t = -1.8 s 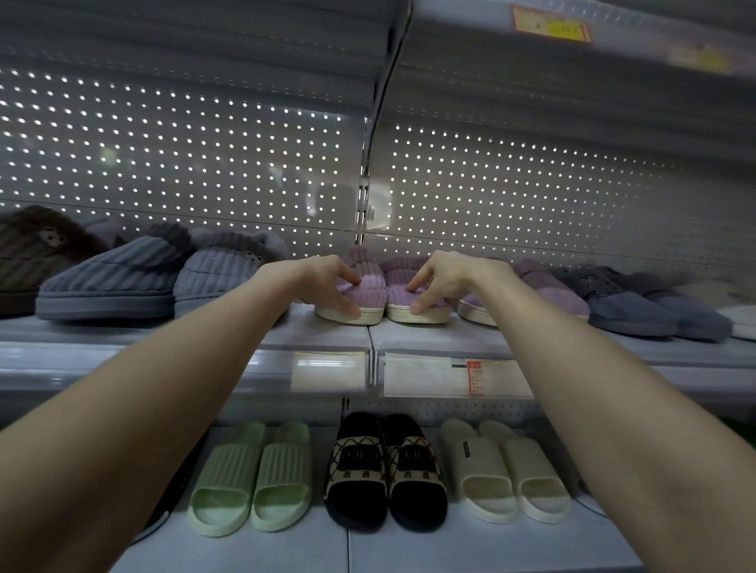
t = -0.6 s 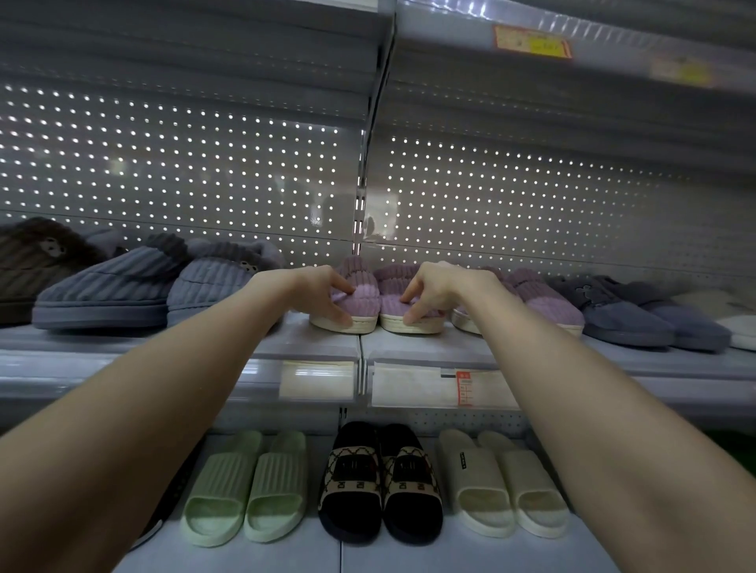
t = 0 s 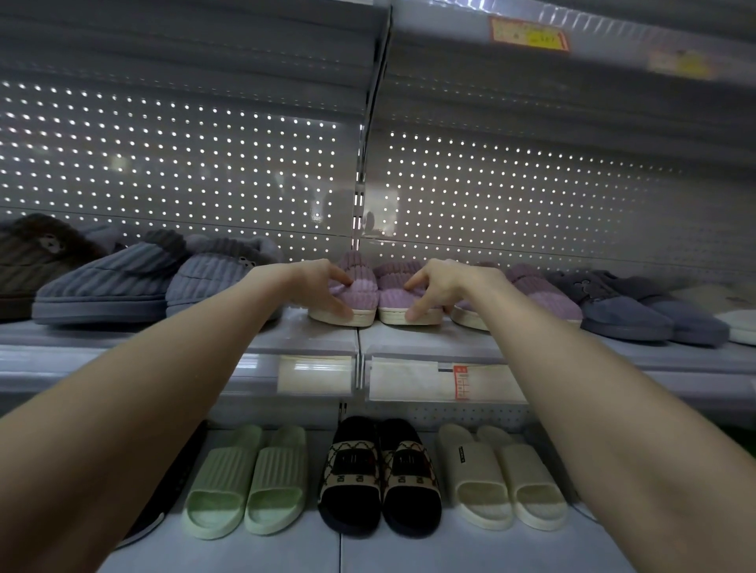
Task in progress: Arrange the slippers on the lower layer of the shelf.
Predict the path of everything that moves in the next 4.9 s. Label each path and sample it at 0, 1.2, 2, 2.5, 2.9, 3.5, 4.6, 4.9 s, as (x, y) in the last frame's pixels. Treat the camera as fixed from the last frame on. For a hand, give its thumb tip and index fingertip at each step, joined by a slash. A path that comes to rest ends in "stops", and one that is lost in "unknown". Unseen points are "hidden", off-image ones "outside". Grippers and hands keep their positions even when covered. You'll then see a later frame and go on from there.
purple ribbed slipper: (350, 294) (326, 298) stops
blue-gray ribbed slipper: (110, 285) (110, 285) (26, 283) (59, 282) (99, 280) (139, 279) (167, 280) (170, 276)
blue-gray ribbed slipper: (211, 274) (211, 274) (166, 287) (179, 284) (198, 281) (216, 278) (230, 278) (232, 276)
left hand: (352, 313)/(352, 278) (273, 287)/(283, 256) (66, 312)/(124, 260) (89, 309)/(139, 261) (110, 306)/(153, 259) (135, 305)/(173, 261) (146, 304)/(181, 261) (155, 295)/(185, 255)
right hand: (404, 318)/(402, 282) (361, 289)/(354, 265) (164, 313)/(191, 264) (168, 310)/(197, 267) (183, 309)/(211, 266) (198, 306)/(223, 265) (214, 305)/(228, 268) (208, 305)/(234, 262)

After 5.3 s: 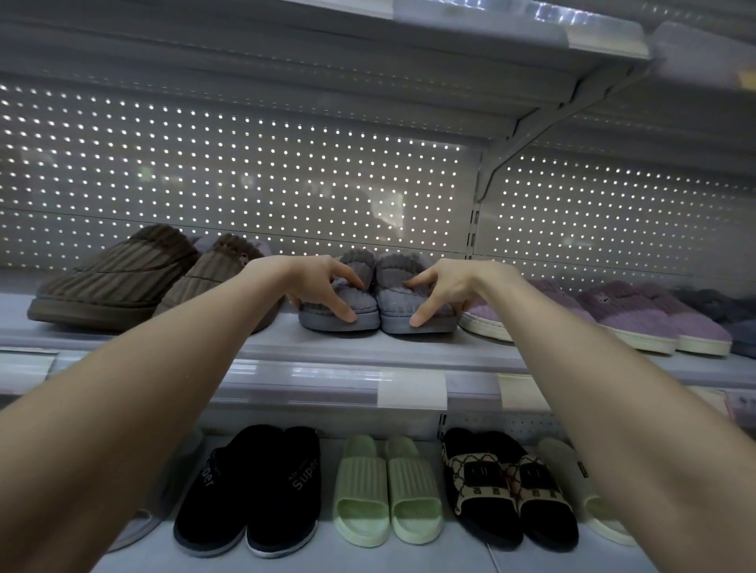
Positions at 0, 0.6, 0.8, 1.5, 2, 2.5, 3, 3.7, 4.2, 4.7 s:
brown ribbed slipper: (115, 280) (115, 280) (115, 280) (115, 280) (91, 281) (89, 281) (117, 277) (134, 273) (126, 274) (127, 272)
brown ribbed slipper: (213, 273) (213, 273) (213, 273) (213, 273) (114, 293) (98, 289) (129, 283) (149, 279) (140, 280) (140, 279)
left hand: (357, 317)/(366, 285) (352, 316)/(361, 283) (353, 320)/(362, 283) (234, 290)/(248, 258) (82, 309)/(123, 256) (83, 318)/(132, 262) (120, 308)/(153, 260) (140, 301)/(167, 258) (130, 305)/(162, 266) (137, 302)/(174, 256)
right hand: (410, 324)/(403, 282) (406, 324)/(400, 282) (407, 324)/(400, 282) (331, 283)/(324, 252) (182, 298)/(208, 253) (178, 315)/(196, 256) (199, 309)/(214, 256) (203, 308)/(222, 254) (199, 308)/(209, 253) (185, 307)/(210, 244)

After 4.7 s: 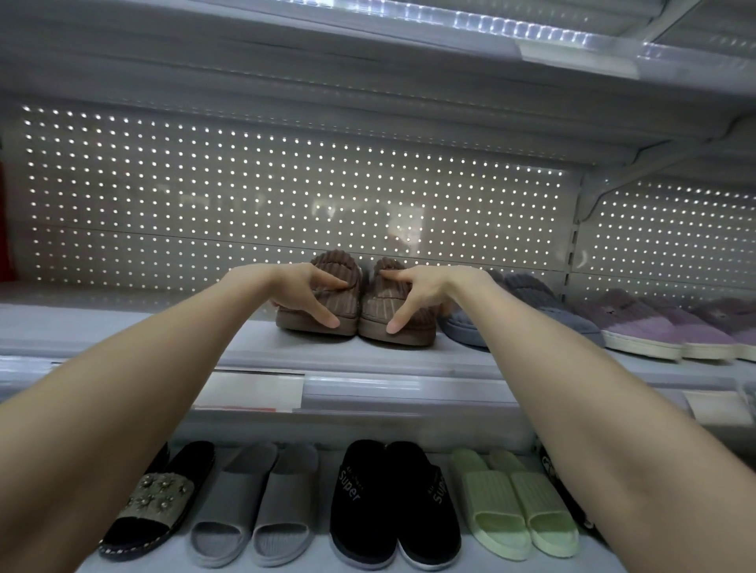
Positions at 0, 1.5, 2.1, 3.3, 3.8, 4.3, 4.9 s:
left hand: (340, 324)/(349, 280) (346, 313)/(349, 275) (327, 319)/(340, 282) (325, 328)/(340, 284) stops
right hand: (388, 329)/(381, 269) (389, 334)/(394, 269) (382, 329)/(386, 276) (387, 332)/(387, 278) stops

